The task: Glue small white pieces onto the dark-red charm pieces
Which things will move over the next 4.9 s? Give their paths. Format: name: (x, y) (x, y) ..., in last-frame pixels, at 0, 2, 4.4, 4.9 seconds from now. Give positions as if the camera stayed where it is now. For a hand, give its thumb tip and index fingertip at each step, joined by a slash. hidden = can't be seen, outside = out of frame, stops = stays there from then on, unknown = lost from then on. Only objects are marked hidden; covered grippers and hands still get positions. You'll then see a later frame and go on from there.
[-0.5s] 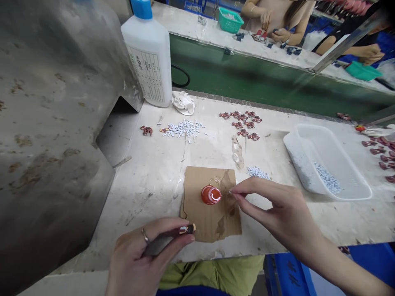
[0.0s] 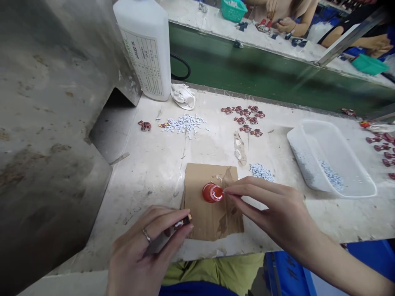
dark-red charm piece: (181, 223) (216, 232) (229, 99) (229, 99)
small white piece: (223, 192) (220, 228) hidden hidden
small white piece: hidden hidden (257, 196) (249, 198)
left hand: (184, 224)/(191, 217) (207, 234)/(214, 230) unknown
right hand: (233, 195)/(224, 196) (255, 253)/(220, 236) (265, 199)/(260, 199) (257, 199)/(254, 203)

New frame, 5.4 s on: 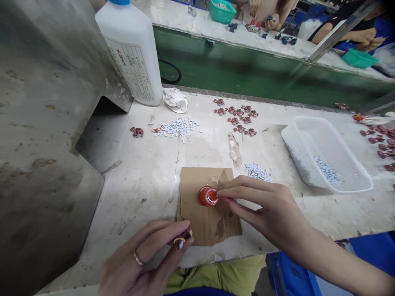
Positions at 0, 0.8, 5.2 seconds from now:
dark-red charm piece: (182, 238) (200, 236) (235, 104)
small white piece: (217, 196) (213, 232) hidden
left hand: (181, 237)/(192, 229) (198, 240)/(203, 230) (180, 252)/(180, 230)
right hand: (227, 198)/(217, 200) (222, 236)/(222, 246) (226, 198)/(215, 200)

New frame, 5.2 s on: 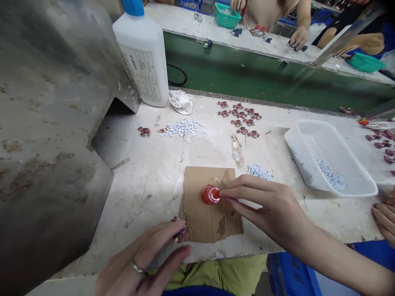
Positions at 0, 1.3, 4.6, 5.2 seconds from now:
dark-red charm piece: (181, 233) (204, 229) hidden hidden
dark-red charm piece: hidden hidden (182, 233) (190, 224)
small white piece: (219, 195) (209, 226) hidden hidden
left hand: (184, 245)/(184, 225) (198, 236)/(207, 227) (185, 235)/(182, 220) (190, 227)/(193, 217)
right hand: (229, 197)/(218, 198) (218, 231)/(212, 238) (233, 201)/(223, 202) (230, 197)/(220, 200)

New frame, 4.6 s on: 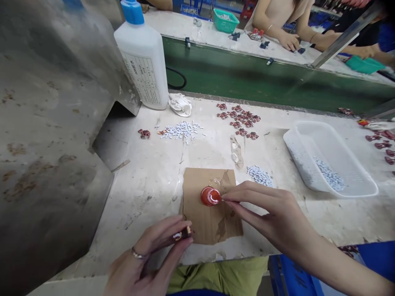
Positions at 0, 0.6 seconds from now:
dark-red charm piece: (181, 234) (189, 225)
left hand: (184, 236)/(181, 221) (189, 228)/(192, 219)

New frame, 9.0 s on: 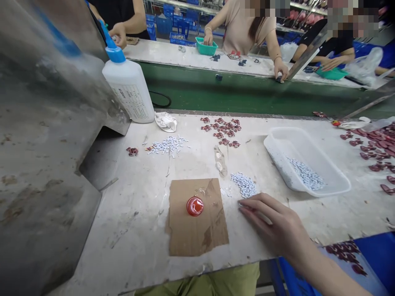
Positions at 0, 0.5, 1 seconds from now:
small white piece: (239, 203) (239, 204) (209, 206)
right hand: (249, 208)/(242, 206) (246, 206)/(242, 210) (217, 207)/(212, 211)

